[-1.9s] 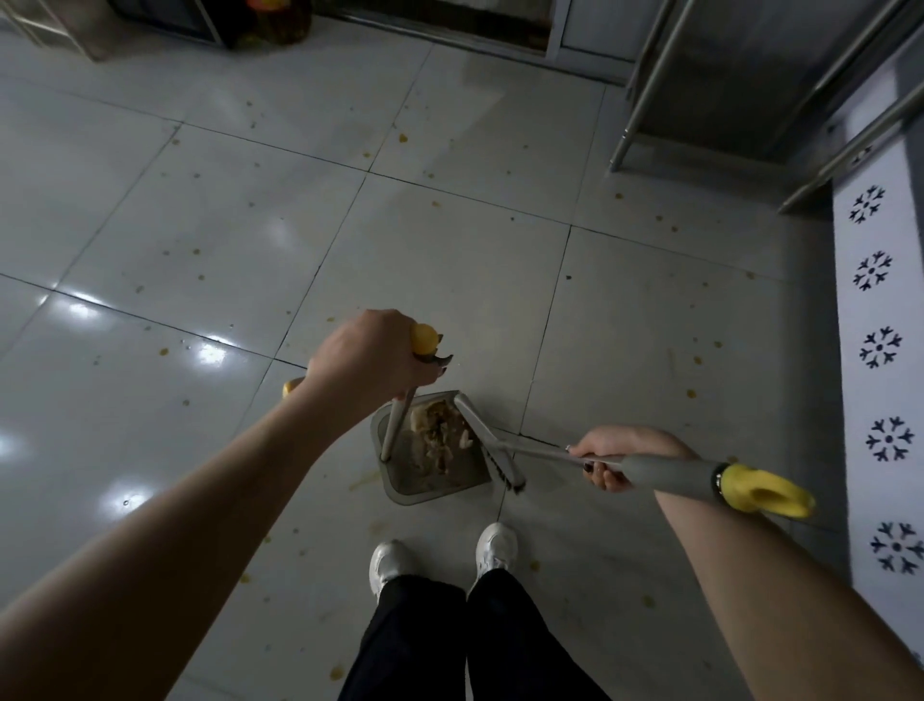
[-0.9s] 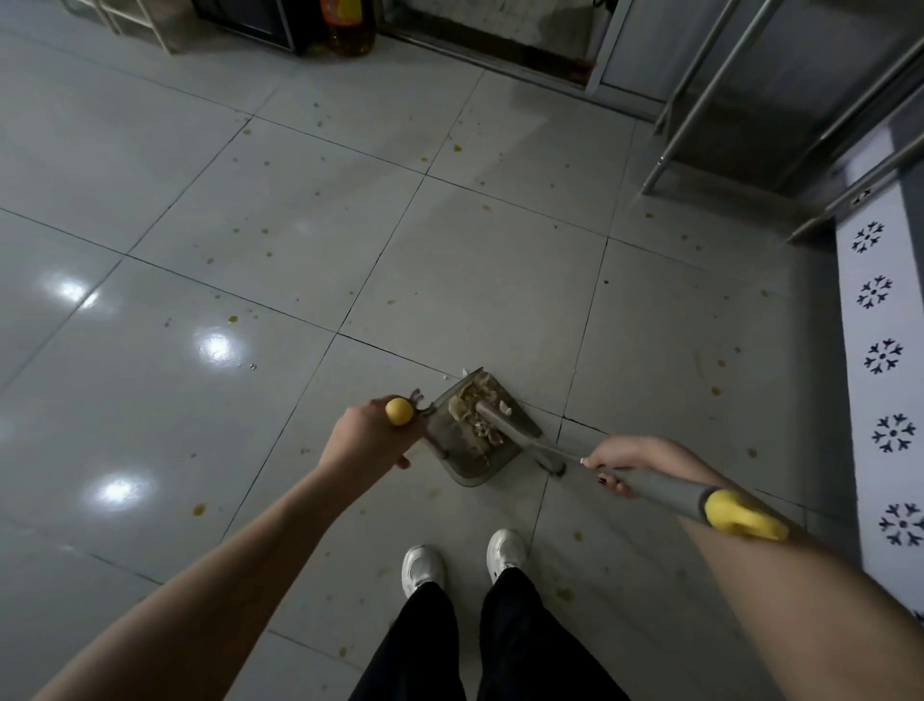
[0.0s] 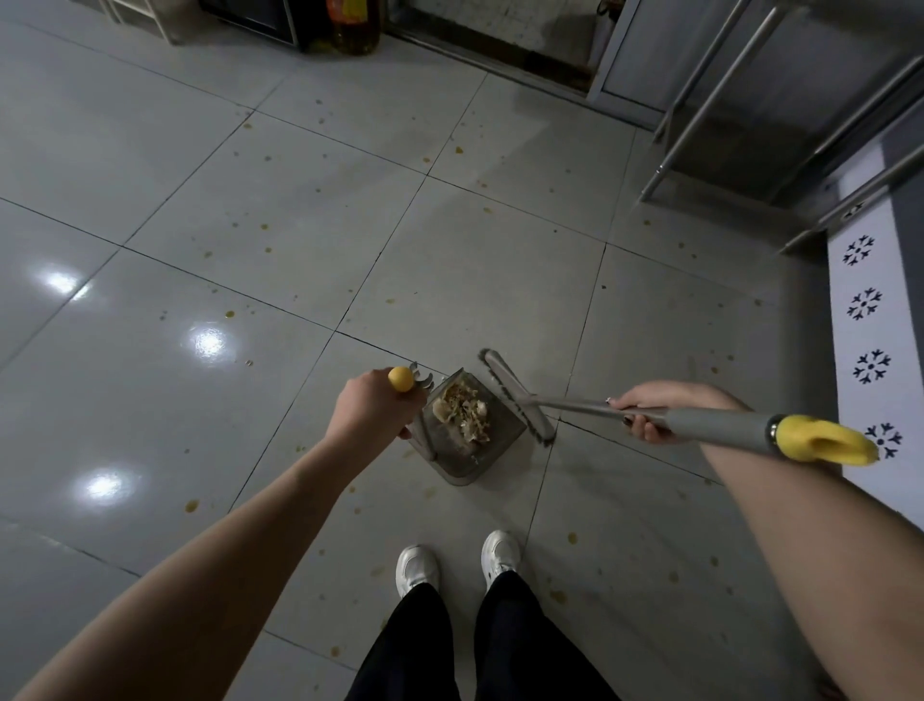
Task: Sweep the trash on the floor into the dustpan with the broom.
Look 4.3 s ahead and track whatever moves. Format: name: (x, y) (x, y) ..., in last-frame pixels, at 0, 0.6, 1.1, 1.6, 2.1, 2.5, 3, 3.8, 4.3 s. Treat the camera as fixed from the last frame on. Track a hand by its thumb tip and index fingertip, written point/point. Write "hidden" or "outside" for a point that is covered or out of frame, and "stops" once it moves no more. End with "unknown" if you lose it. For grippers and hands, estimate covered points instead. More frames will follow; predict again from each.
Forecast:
grey broom with yellow tip: (599, 409) (587, 385) (588, 334) (551, 351) (575, 323) (526, 352) (532, 354) (532, 368) (542, 383)
long-handled grey dustpan: (455, 429) (412, 413) (483, 313) (503, 282) (503, 290) (492, 289) (487, 290) (457, 320) (439, 347)
left hand: (422, 389)/(412, 405) (416, 331)/(396, 344) (487, 252)/(466, 266) (507, 226)/(489, 238) (503, 241)/(486, 251) (490, 240)/(474, 252) (487, 244)/(469, 254) (459, 269)/(443, 276) (440, 293)/(422, 305)
right hand: (606, 408)/(622, 421) (582, 385)/(593, 397) (578, 340)/(586, 348) (547, 359)/(558, 364) (575, 329)/(591, 330) (530, 359)/(539, 357) (536, 360)/(545, 358) (538, 370)/(545, 370) (546, 386)/(554, 389)

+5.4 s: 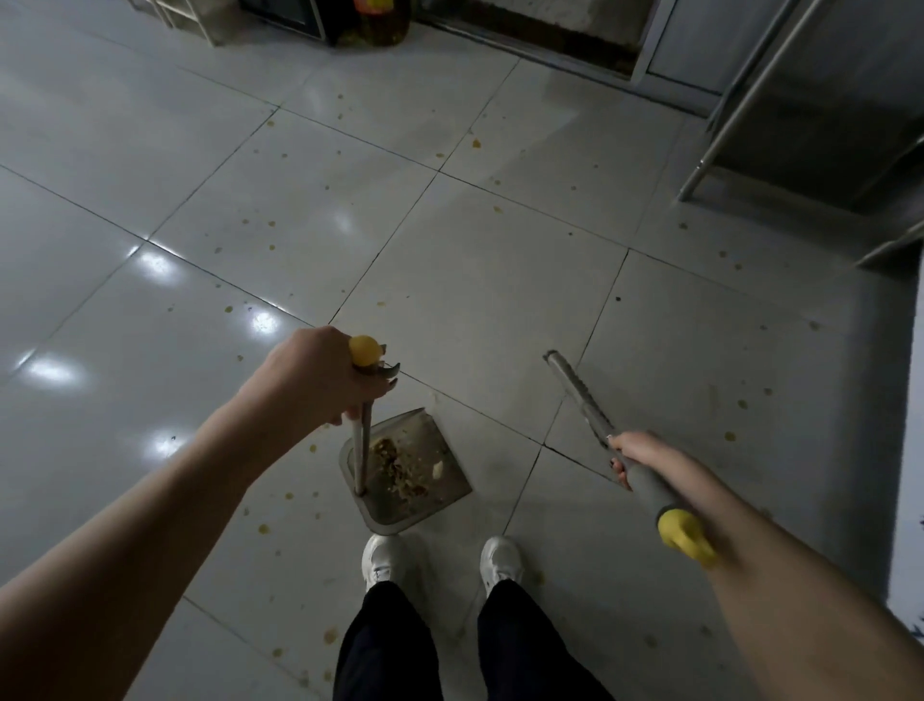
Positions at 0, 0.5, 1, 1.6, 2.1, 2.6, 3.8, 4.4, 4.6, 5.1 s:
grey broom with yellow tip: (612, 445) (590, 436) (542, 404) (473, 382) (466, 383) (451, 406) (501, 398) (446, 423) (470, 411) (454, 419)
long-handled grey dustpan: (396, 465) (441, 441) (419, 429) (342, 369) (323, 374) (308, 387) (297, 392) (301, 380) stops
left hand: (391, 377)/(365, 398) (416, 360)/(393, 387) (379, 347)/(365, 366) (338, 285)/(322, 309) (337, 282)/(315, 304) (330, 299)/(298, 318) (325, 315)/(299, 328) (309, 311)/(287, 320) (307, 313)/(286, 320) (325, 307)/(301, 314)
right hand: (609, 444)/(611, 462) (588, 442)/(595, 454) (537, 404)/(548, 415) (472, 391)/(478, 396) (471, 386)/(478, 389) (457, 409)/(465, 412) (504, 398)/(502, 401) (447, 421)/(452, 433) (472, 412)/(479, 422) (454, 419)/(459, 427)

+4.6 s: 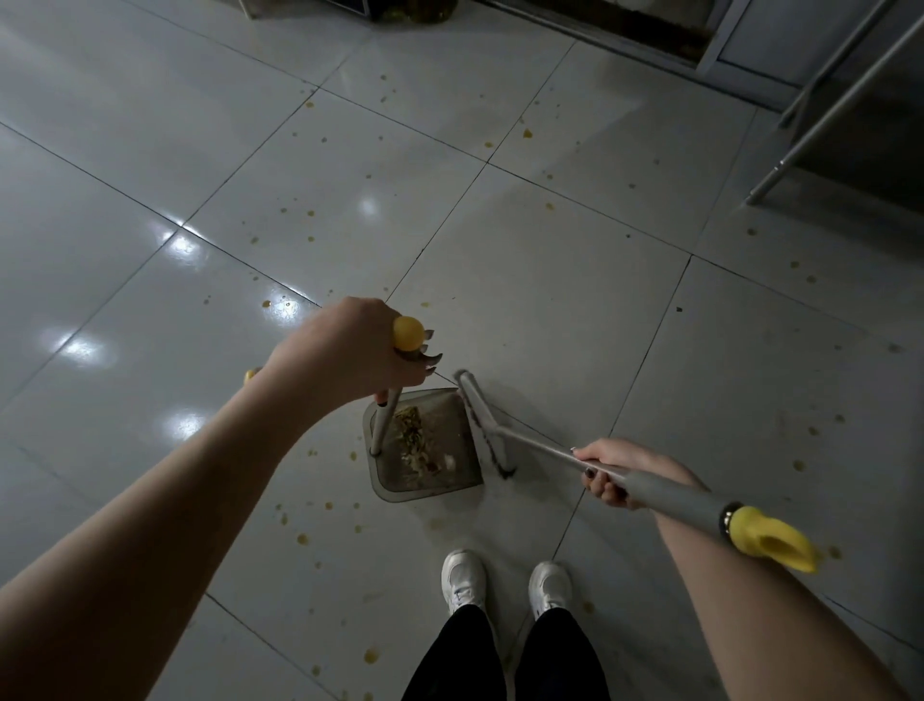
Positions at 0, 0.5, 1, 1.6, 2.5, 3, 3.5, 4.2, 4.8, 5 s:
grey broom with yellow tip: (570, 458) (549, 465) (532, 475) (542, 463) (584, 362) (570, 344) (612, 390) (572, 466) (552, 474) (588, 449)
long-handled grey dustpan: (413, 444) (411, 440) (419, 438) (423, 440) (443, 409) (493, 365) (511, 430) (494, 502) (486, 504) (485, 507)
left hand: (424, 361)/(397, 367) (445, 354)/(418, 362) (456, 352)/(430, 356) (465, 344)/(435, 349) (435, 311)/(406, 332) (465, 302)/(450, 317) (482, 350)/(456, 365) (456, 431)/(443, 447) (457, 413)/(439, 431) (455, 415)/(437, 432)
right hand: (569, 458)/(586, 475) (547, 464)/(559, 478) (530, 477)/(546, 495) (541, 471)/(557, 485) (581, 368)/(592, 378) (568, 347)/(571, 353) (615, 389)/(628, 394) (570, 466)/(591, 476) (553, 480)/(574, 487) (588, 447)/(609, 455)

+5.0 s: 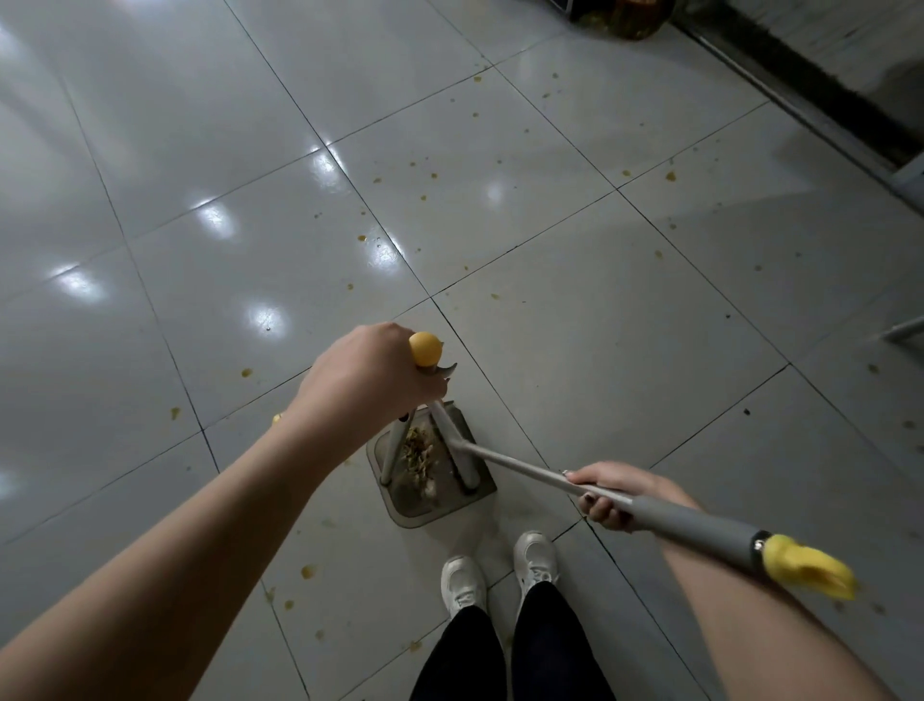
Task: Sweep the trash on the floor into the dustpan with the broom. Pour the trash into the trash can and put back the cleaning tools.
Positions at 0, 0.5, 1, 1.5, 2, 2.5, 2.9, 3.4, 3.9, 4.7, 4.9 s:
grey broom with yellow tip: (560, 481) (536, 487) (574, 481) (584, 486) (741, 478) outside outside hidden hidden hidden hidden
long-handled grey dustpan: (420, 465) (417, 468) (406, 490) (415, 526) (513, 581) (745, 686) outside outside hidden hidden hidden
left hand: (433, 376)/(411, 383) (434, 376)/(410, 383) (420, 389)/(391, 396) (397, 394)/(368, 415) (523, 338)/(453, 361) (915, 299)/(805, 336) outside unknown
right hand: (562, 481)/(576, 497) (537, 492)/(551, 506) (578, 483)/(598, 504) (598, 486)/(595, 500) (763, 399)/(732, 459) outside outside unknown

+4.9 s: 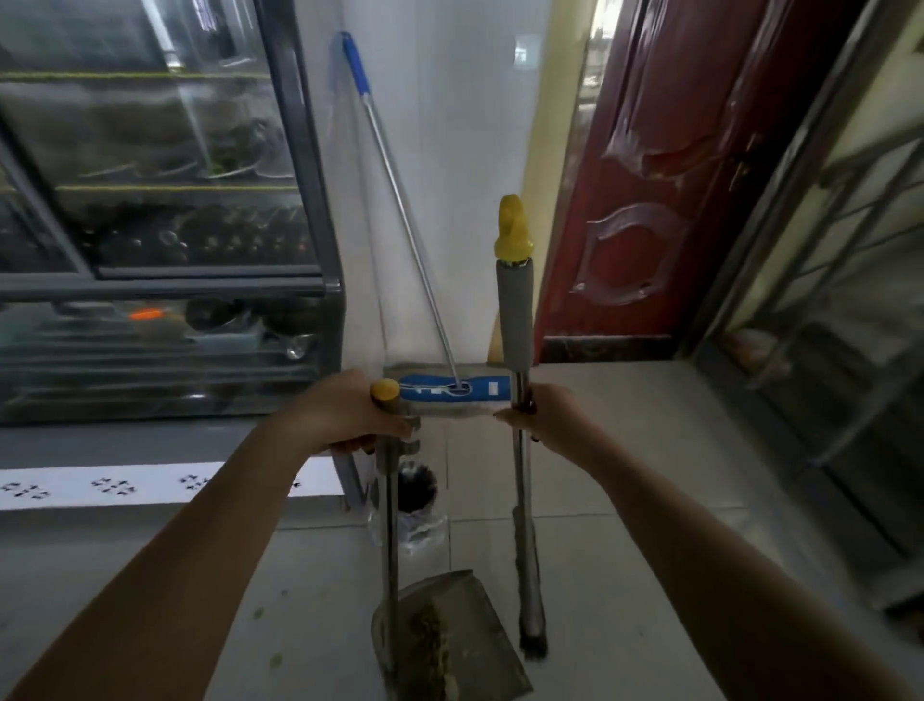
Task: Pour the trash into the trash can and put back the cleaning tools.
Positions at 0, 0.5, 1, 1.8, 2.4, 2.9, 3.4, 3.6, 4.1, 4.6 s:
grey broom with yellow tip: (521, 434) (536, 354) (496, 319) (418, 325) (396, 357) (377, 383) (357, 384) (353, 392) (349, 396) (355, 382)
long-handled grey dustpan: (426, 624) (502, 438) (539, 340) (478, 315) (457, 293) (441, 305) (440, 309) (442, 309) (444, 314) (461, 324)
left hand: (411, 428)/(393, 429) (485, 332)/(476, 328) (495, 296)/(486, 297) (445, 285)/(438, 295) (422, 280)/(417, 294) (413, 297)/(412, 303) (413, 300)/(412, 307) (414, 300)/(413, 307) (414, 306)/(413, 311) (422, 310)/(421, 321)
right hand: (495, 416)/(509, 421) (523, 317)/(538, 320) (495, 277)/(514, 281) (413, 296)/(433, 289) (393, 324)/(405, 329) (371, 354)/(383, 353) (349, 344)/(362, 350) (353, 349)/(366, 351) (350, 359)/(353, 364) (370, 351)/(375, 360)

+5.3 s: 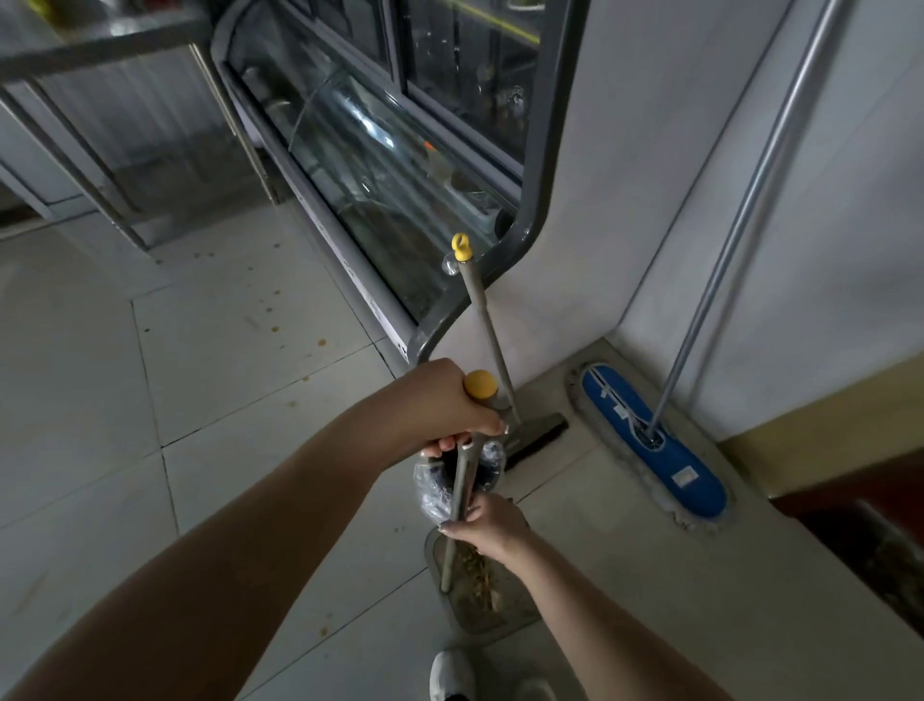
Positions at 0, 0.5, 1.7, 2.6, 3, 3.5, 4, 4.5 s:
long-handled grey dustpan: (465, 564) (577, 586) (454, 528) (444, 445) (453, 426) (421, 410) (350, 390) (313, 386)
left hand: (503, 424)/(472, 436) (549, 454)/(514, 478) (381, 382)/(403, 387) (439, 361)/(430, 380) (438, 327)/(434, 345) (394, 312)/(400, 326) (306, 314)/(305, 324) (262, 319)/(278, 334)
right hand: (439, 525)/(454, 515) (490, 547)/(509, 551) (456, 519)/(467, 519) (448, 450)/(454, 447) (450, 447)/(459, 450) (421, 430)/(431, 441) (374, 417)/(384, 425) (342, 410)/(363, 412)

